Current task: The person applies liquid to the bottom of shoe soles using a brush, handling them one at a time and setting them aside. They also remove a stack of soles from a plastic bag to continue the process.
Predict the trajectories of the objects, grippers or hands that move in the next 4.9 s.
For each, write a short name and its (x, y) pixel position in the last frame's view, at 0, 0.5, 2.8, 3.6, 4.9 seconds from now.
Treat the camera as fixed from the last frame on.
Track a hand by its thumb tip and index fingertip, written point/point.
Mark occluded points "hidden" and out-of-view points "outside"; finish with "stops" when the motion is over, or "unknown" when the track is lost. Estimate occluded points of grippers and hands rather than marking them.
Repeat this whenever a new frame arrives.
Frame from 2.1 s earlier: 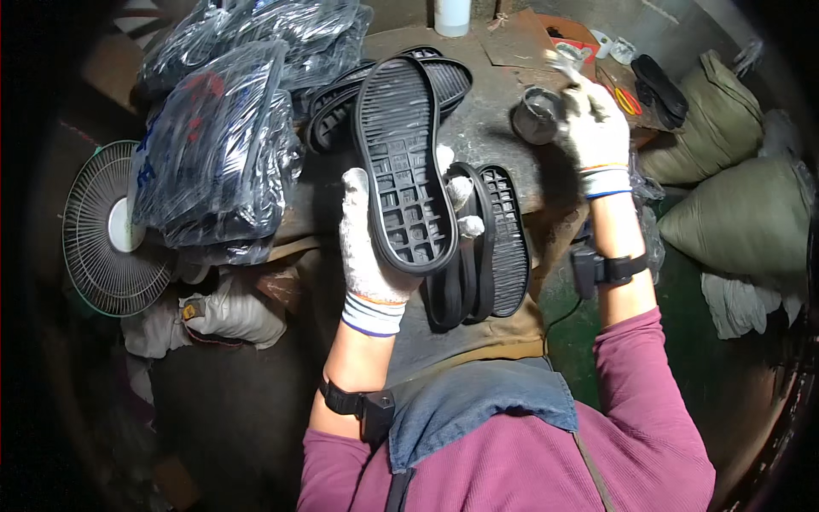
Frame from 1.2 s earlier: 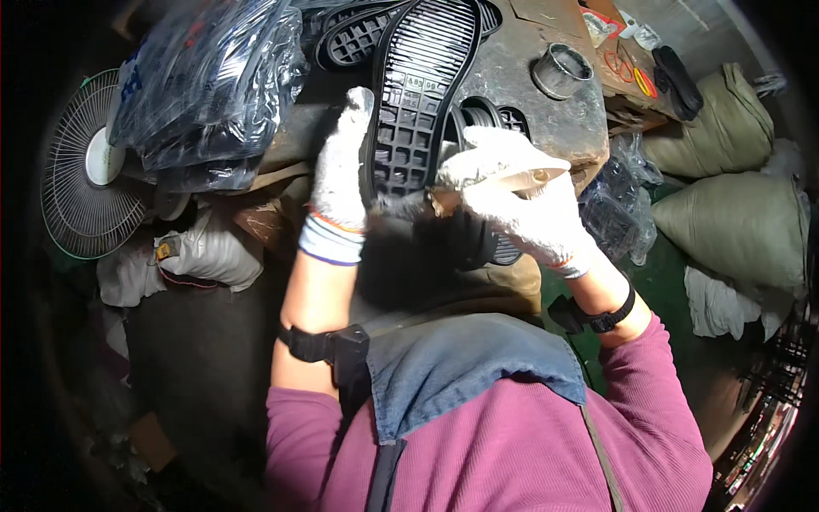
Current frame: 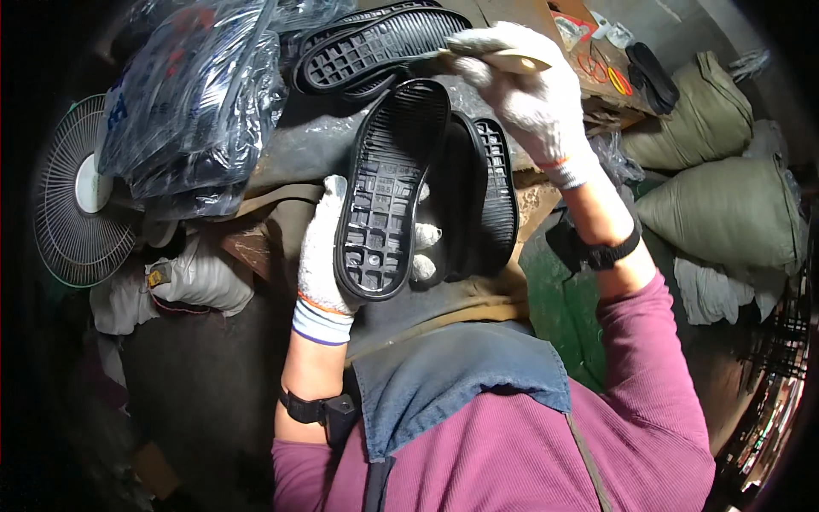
wooden-handled brush: (480, 58) (428, 104) (449, 72) (555, 65) (423, 98)
black rubber shoe sole: (389, 189) (371, 195) hidden hidden hidden
black rubber shoe sole: (442, 211) (442, 211) (442, 211) (352, 175) (393, 192)
left hand: (327, 183)/(402, 175) (320, 193)/(389, 175) (345, 262)/(348, 242) (339, 211)/(329, 199) (334, 181)/(414, 179)
right hand: (456, 68)/(458, 49) (431, 122)/(419, 101) (486, 86)/(471, 66) (559, 59)/(554, 58) (439, 90)/(422, 82)

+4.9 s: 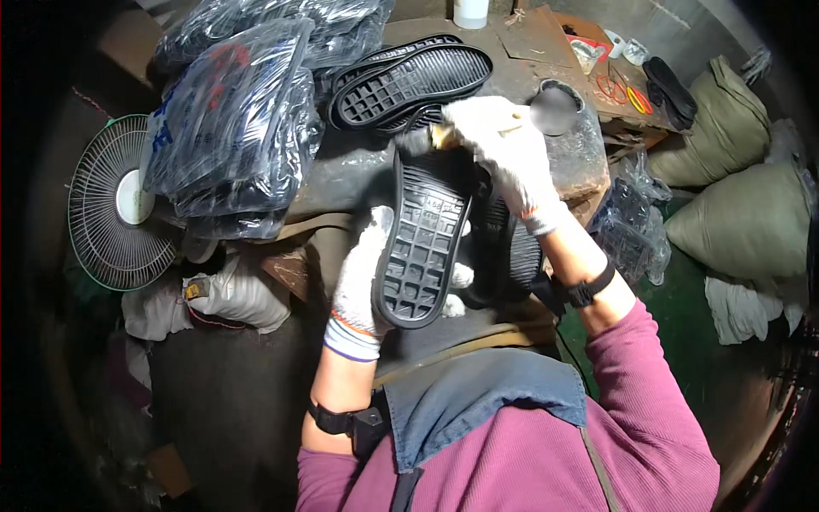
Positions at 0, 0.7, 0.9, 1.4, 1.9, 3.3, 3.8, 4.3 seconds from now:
wooden-handled brush: (450, 133) (466, 217) (496, 126) (463, 122) (468, 155) (417, 256) (452, 154) (441, 149)
black rubber shoe sole: (426, 220) (403, 186) (414, 205) (428, 240) (412, 245) (373, 204) (305, 286) hidden
left hand: (372, 209)/(444, 209) (348, 193)/(384, 189) (363, 202)/(414, 210) (369, 231)/(433, 235) (366, 236)/(430, 230) (363, 244)/(358, 210) (333, 375)/(336, 349) (264, 325)/(263, 305)
right hand: (464, 126)/(450, 118) (464, 220)/(460, 204) (485, 135)/(484, 122) (450, 129)/(445, 114) (443, 165)/(438, 152) (407, 268)/(401, 249) (448, 155)/(443, 143) (476, 146)/(458, 126)

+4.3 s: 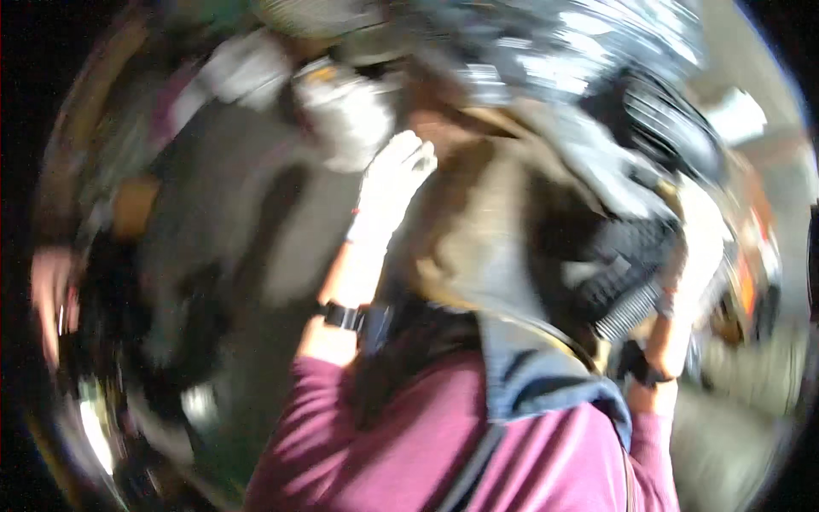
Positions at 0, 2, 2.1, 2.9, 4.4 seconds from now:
wooden-handled brush: (672, 196) (700, 196) (693, 195) (624, 271) (643, 207)
black rubber shoe sole: (621, 239) (622, 216) (616, 219) (623, 191) (584, 211)
left hand: (398, 156)/(406, 140) (598, 179)/(635, 217) (592, 181)/(628, 222) (599, 205)/(604, 184) (562, 173)/(604, 214)
right hand: (693, 222)/(695, 198) (705, 211)/(713, 196) (698, 207)/(701, 191) (630, 279)/(640, 252) (641, 207)/(648, 193)

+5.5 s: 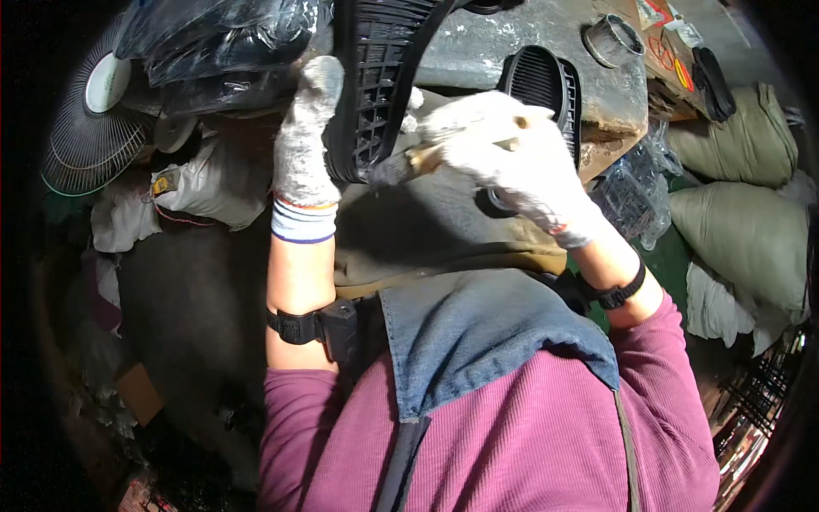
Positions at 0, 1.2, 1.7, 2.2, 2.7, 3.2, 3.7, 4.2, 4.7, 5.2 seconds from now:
wooden-handled brush: (435, 156) (553, 35) (666, 47) (628, 41) (632, 23) (523, 26) (498, 164) (561, 39) (529, 8) (506, 56)
black rubber shoe sole: (527, 109) (527, 109) (524, 128) (506, 55) (518, 53) (502, 107) (453, 63) (479, 89) (486, 114) (465, 120)
left hand: (319, 77)/(381, 66) (268, 194)/(267, 195) (493, 161)/(484, 157) (435, 121)/(431, 81) (410, 57)/(495, 60) (410, 89)/(490, 103) (372, 62)/(447, 66) (405, 84)/(437, 80) (386, 100)/(463, 117) (387, 108)/(460, 116)
right hand: (455, 148)/(448, 123) (582, 51)/(563, 22) (678, 61)/(675, 42) (630, 38)/(625, 33) (635, 43)/(634, 29) (536, 29)/(527, 11) (503, 170)/(496, 136) (548, 46)/(545, 30) (516, 12)/outside (485, 64)/(482, 49)

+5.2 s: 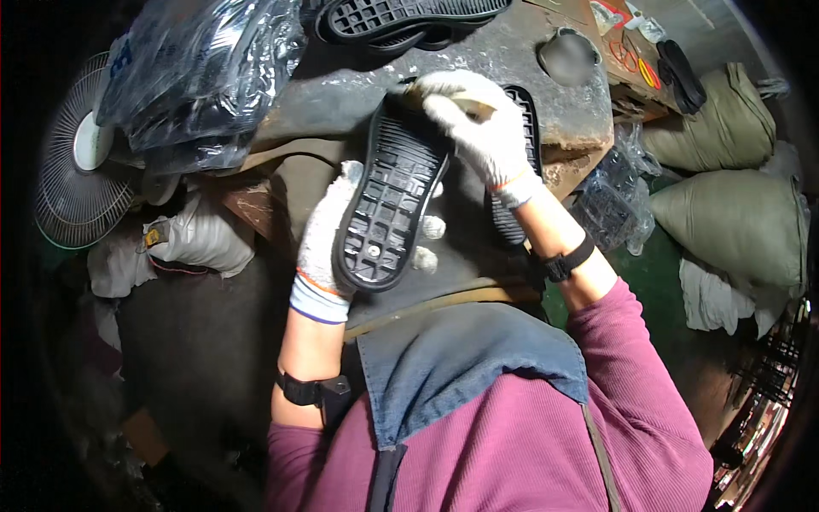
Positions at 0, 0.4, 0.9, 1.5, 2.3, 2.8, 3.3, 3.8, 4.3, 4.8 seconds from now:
wooden-handled brush: (448, 100) (421, 96) (370, 230) (383, 198) (391, 73) (591, 50) (598, 47) (603, 51) (616, 35) (514, 23)
black rubber shoe sole: (395, 186) (381, 184) (343, 125) (344, 107) hidden hidden hidden hidden hidden hidden
black rubber shoe sole: (518, 160) (518, 160) (518, 160) (518, 160) (518, 160) (518, 160) (521, 165) (548, 63) (450, 46) (468, 118)
left hand: (342, 168)/(412, 166) (333, 170)/(403, 162) (287, 148)/(357, 119) (335, 182)/(342, 151) (205, 369)/(201, 364) (507, 165)/(517, 157) (531, 157)/(537, 154) (452, 89)/(464, 54) (356, 67)/(456, 51) (382, 107)/(462, 107)
right hand: (428, 111)/(424, 97) (417, 106)/(412, 89) (384, 251)/(370, 226) (382, 206)/(383, 182) (412, 55)/(401, 50) (626, 87)/(619, 64) (600, 47)/(597, 41) (611, 56)/(603, 42) (619, 54)/(616, 46) (532, 32)/(520, 8)

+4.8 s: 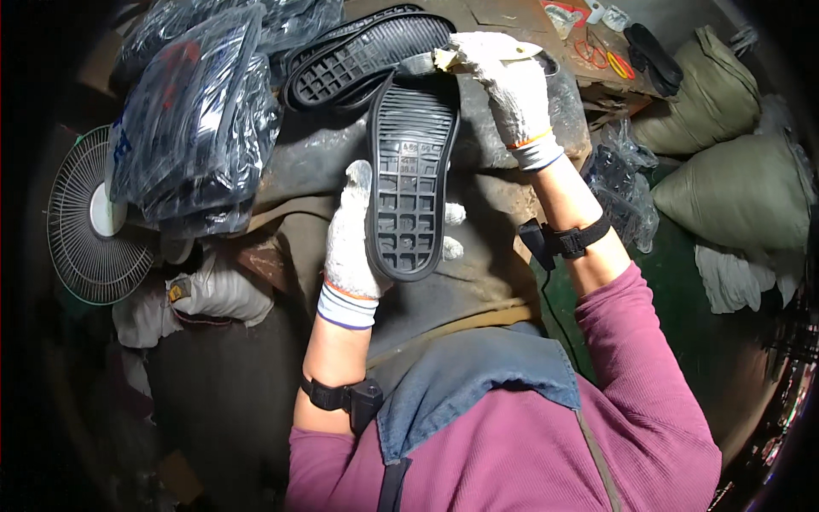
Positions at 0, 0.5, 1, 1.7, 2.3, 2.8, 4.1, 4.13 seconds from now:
wooden-handled brush: (454, 59) (440, 220) (505, 125) (462, 72) (457, 126) (394, 202) (402, 169) (391, 172)
black rubber shoe sole: (411, 173) (400, 140) (423, 168) (410, 196) (395, 206) (393, 193) (328, 315) (304, 329)
left hand: (348, 169)/(420, 154) (338, 161)/(395, 153) (366, 175)/(413, 174) (346, 190)/(415, 183) (350, 202)/(408, 185) (338, 203)/(394, 179) (289, 349)/(318, 327) (270, 368)/(298, 345)
right hand: (474, 64)/(455, 43) (440, 226)/(431, 193) (512, 122)/(505, 106) (446, 85)/(443, 67) (448, 132)/(445, 117) (399, 224)/(385, 202) (410, 154)/(402, 141) (396, 156)/(388, 142)

